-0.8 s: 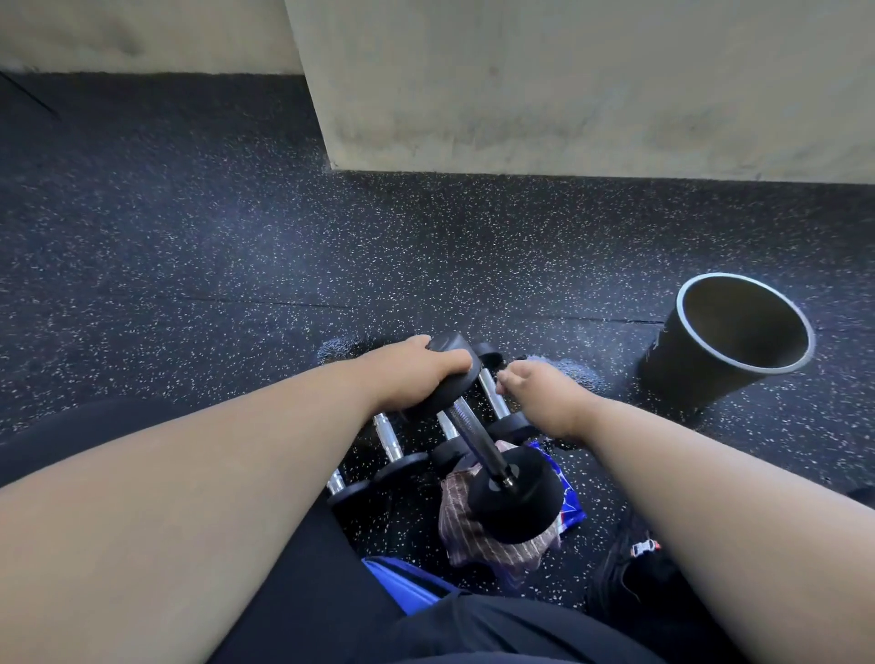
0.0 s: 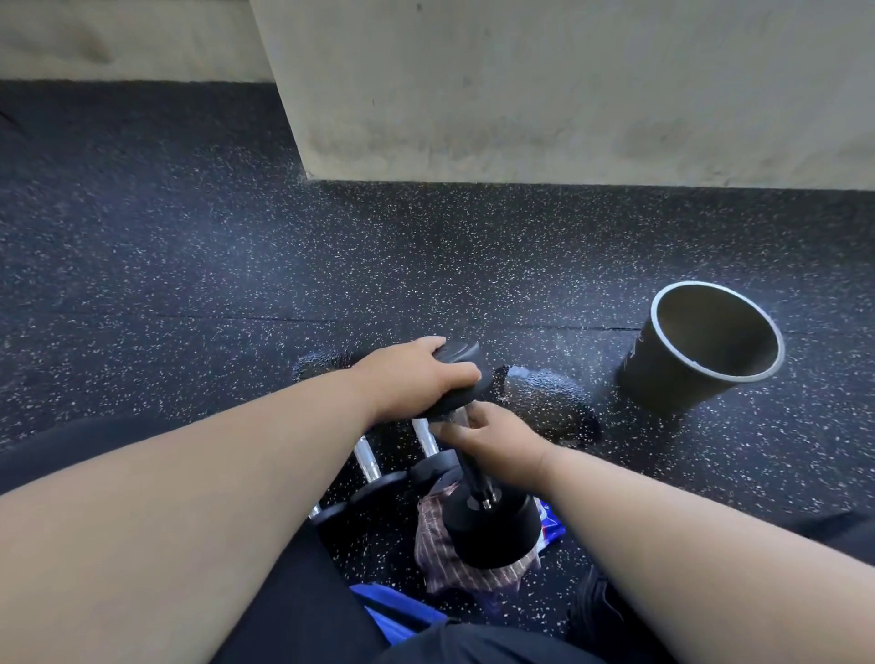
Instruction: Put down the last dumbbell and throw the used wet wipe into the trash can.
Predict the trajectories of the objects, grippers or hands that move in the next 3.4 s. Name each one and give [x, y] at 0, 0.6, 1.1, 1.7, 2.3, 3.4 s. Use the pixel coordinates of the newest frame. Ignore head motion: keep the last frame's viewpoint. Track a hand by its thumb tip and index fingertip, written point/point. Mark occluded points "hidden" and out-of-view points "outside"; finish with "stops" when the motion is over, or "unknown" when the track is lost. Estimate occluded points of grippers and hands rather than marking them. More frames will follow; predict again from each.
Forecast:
black dumbbell with chrome handle: [472, 456] [542, 414] [549, 391] [524, 396] stops
left hand: [480, 374]/[459, 344] [462, 381]/[446, 359] [433, 378]/[421, 361] [445, 356]/[435, 342] [488, 370]/[475, 349] [706, 298]/[678, 278]
right hand: [427, 433]/[455, 446] [526, 387]/[533, 403] [526, 370]/[536, 384] [506, 383]/[520, 393] [597, 325]/[598, 338] [807, 289]/[792, 280]

